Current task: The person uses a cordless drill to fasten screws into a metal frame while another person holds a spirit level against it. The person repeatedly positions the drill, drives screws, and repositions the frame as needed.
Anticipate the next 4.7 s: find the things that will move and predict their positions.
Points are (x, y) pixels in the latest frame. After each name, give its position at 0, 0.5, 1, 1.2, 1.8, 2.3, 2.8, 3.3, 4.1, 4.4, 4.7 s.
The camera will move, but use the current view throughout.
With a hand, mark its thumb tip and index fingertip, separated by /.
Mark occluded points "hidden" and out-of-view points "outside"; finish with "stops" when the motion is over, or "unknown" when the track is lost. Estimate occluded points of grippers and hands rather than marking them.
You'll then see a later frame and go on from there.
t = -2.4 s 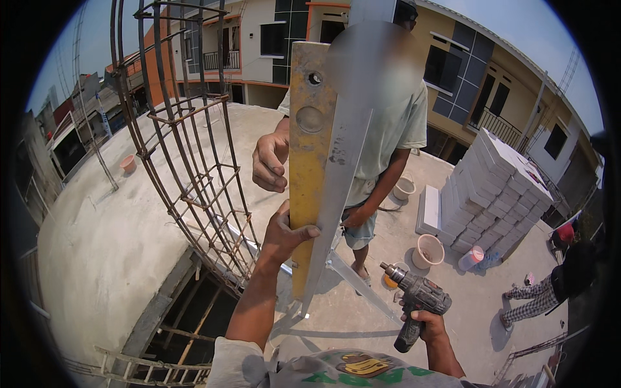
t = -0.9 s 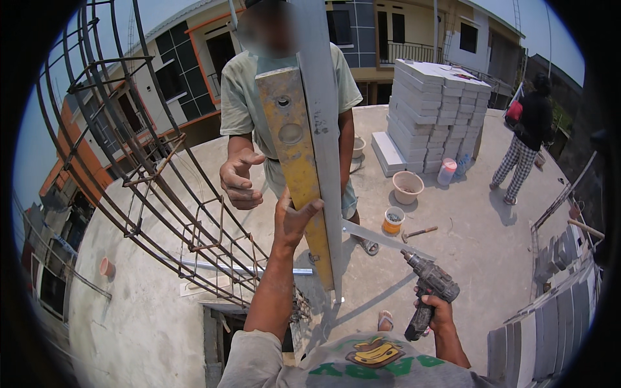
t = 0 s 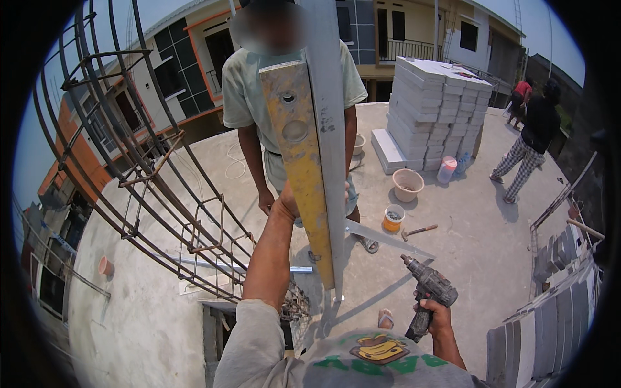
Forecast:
grey cordless drill: (433, 285) (438, 286) (436, 291) (437, 288) (436, 281) (433, 281) (434, 286) (429, 289) (425, 289) (427, 261) (399, 187)
left hand: (317, 177)/(338, 172) (321, 188)/(336, 179) (321, 189)/(343, 182) (327, 194)/(344, 184) (327, 193)/(341, 184) (323, 196)/(336, 192) (322, 192)/(337, 186) (324, 203)/(330, 192) (323, 218)/(326, 207) (324, 216)/(330, 203) (306, 214)/(313, 208)
right hand: (424, 304)/(427, 283) (427, 307)/(434, 280) (427, 312)/(432, 289) (429, 310)/(435, 283) (431, 303)/(432, 281) (425, 303)/(426, 283) (426, 309)/(427, 288) (423, 309)/(423, 290) (418, 310)/(417, 291) (419, 285)/(419, 259) (397, 203)/(381, 190)

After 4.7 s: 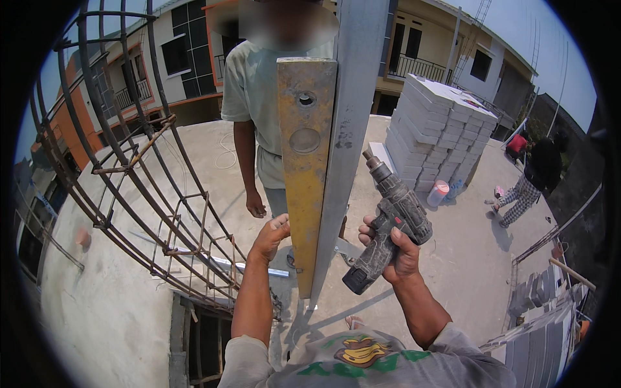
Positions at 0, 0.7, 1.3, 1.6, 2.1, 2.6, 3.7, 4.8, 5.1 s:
grey cordless drill: (399, 213) (365, 209) (365, 208) (365, 207) (353, 200) (418, 246) (447, 242) (431, 214) (430, 213)
left hand: (294, 224)/(302, 218) (318, 238)/(328, 220) (324, 239)/(332, 219) (320, 235)/(327, 221) (261, 285)/(262, 278) (348, 272)/(332, 269) (413, 240)/(412, 247) (374, 241)/(370, 243) (374, 243)/(371, 245)
right hand: (394, 231)/(378, 213) (342, 216)/(335, 210) (342, 217)/(334, 207) (342, 217)/(333, 204) (348, 219)/(334, 205) (417, 264)/(405, 250) (448, 247)/(444, 250) (434, 211)/(433, 217) (433, 211)/(432, 217)

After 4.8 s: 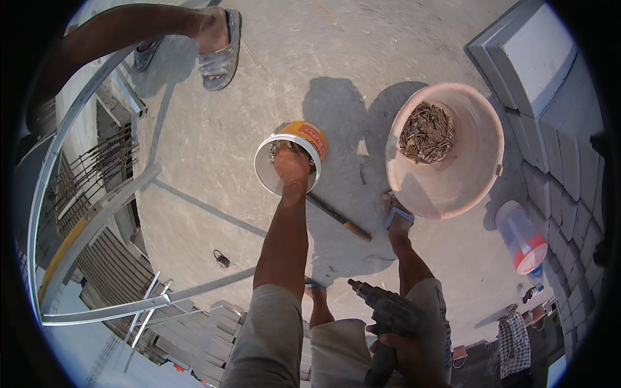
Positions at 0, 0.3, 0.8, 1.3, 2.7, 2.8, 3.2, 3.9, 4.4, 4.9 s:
grey cordless drill: (393, 312) (399, 307) (418, 332) hidden hidden hidden hidden hidden hidden hidden
galvanized steel brace: (160, 301) (160, 301) (160, 301) (160, 301) (160, 301) (160, 301) (153, 269) (162, 281) (171, 265) (181, 251)
left hand: (298, 146)/(289, 141) (301, 147)/(291, 145) (274, 235)/(281, 227) unknown
right hand: (381, 339)/(380, 320) (387, 332)/(383, 316) (405, 367)/(401, 328) unknown

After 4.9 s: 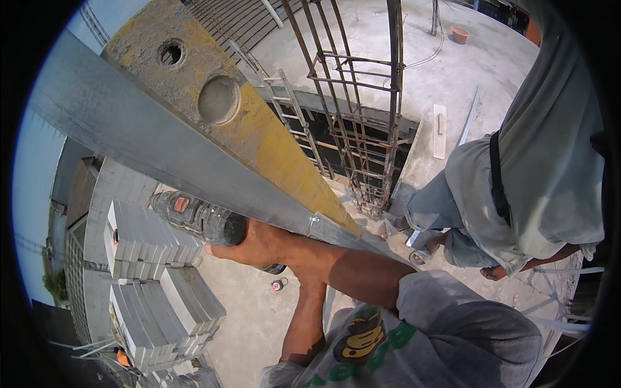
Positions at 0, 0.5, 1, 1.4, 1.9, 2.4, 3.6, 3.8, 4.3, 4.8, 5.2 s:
grey cordless drill: (204, 219) (215, 239) (218, 239) (222, 246) (200, 221) (209, 217) (222, 232) (221, 237) (405, 318) (383, 308) (372, 303)
small metal screw: hidden hidden hidden hidden hidden hidden hidden hidden (340, 265) (328, 250) hidden
galvanized steel brace: (328, 306) hidden hidden hidden (314, 305) hidden (336, 291) (329, 296) (353, 235) (349, 237) (346, 250)
left hand: (326, 242)/(308, 234) (322, 246)/(304, 241) (319, 246)/(300, 241) (318, 253)/(299, 247) (322, 249)/(304, 239) (338, 236)/(310, 219) (336, 237)/(331, 231) (335, 239)/(329, 231) (335, 241)/(320, 222) stops
right hand: (212, 247)/(211, 207) (211, 257)/(209, 220) (211, 259)/(201, 218) (208, 264)/(196, 226) (209, 251)/(206, 209) (216, 251)/(208, 225) (230, 256)/(212, 228) (237, 267)/(217, 229) (385, 348)/(396, 311) (365, 328)/(372, 311) (357, 325)/(373, 299)

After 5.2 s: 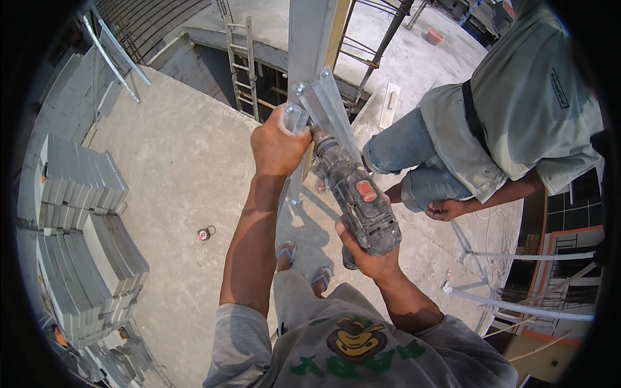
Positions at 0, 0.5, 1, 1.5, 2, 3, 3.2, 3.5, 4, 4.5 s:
grey cordless drill: (357, 199) (349, 195) (348, 203) (356, 225) (339, 210) (340, 207) (337, 210) (341, 208) (340, 218) (341, 219)
small metal screw: hidden hidden hidden (322, 147) (314, 132) hidden hidden hidden hidden hidden
galvanized steel brace: (287, 189) (282, 187) (276, 204) (280, 195) (281, 193) (283, 190) (282, 190) (282, 193) (283, 196) (280, 198)
left hand: (309, 128)/(295, 107) (307, 129)/(293, 109) (307, 136)/(292, 115) (297, 142)/(288, 118) (300, 140)/(290, 116) (298, 146)/(288, 126) (298, 146)/(288, 126) (298, 147)/(289, 127) (297, 150)/(288, 133) (298, 152)/(288, 135)
right hand: (337, 229)/(358, 194) (326, 229)/(332, 209) (325, 233)/(337, 208) (336, 251)/(347, 224) (319, 239)/(348, 195) (319, 238)/(331, 200) (315, 239)/(327, 204) (319, 236)/(323, 209) (314, 247)/(324, 211) (316, 242)/(320, 216)

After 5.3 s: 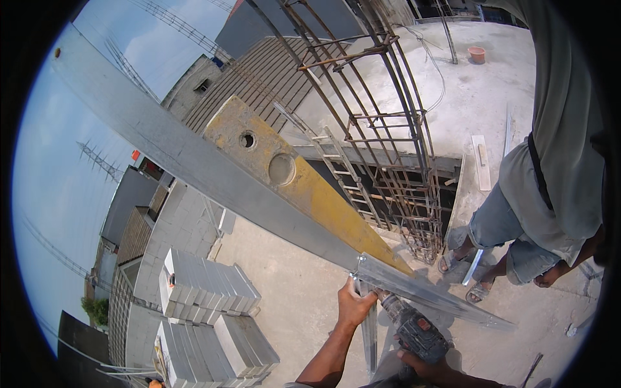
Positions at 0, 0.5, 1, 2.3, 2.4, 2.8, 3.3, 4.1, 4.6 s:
left hand: (376, 289)/(370, 275) (372, 296)/(368, 288) (371, 298)/(369, 290) (370, 303)/(367, 292) (371, 303)/(365, 291) (370, 299)/(369, 292) (370, 300)/(368, 292) (372, 303)/(365, 287) (370, 304)/(363, 282)

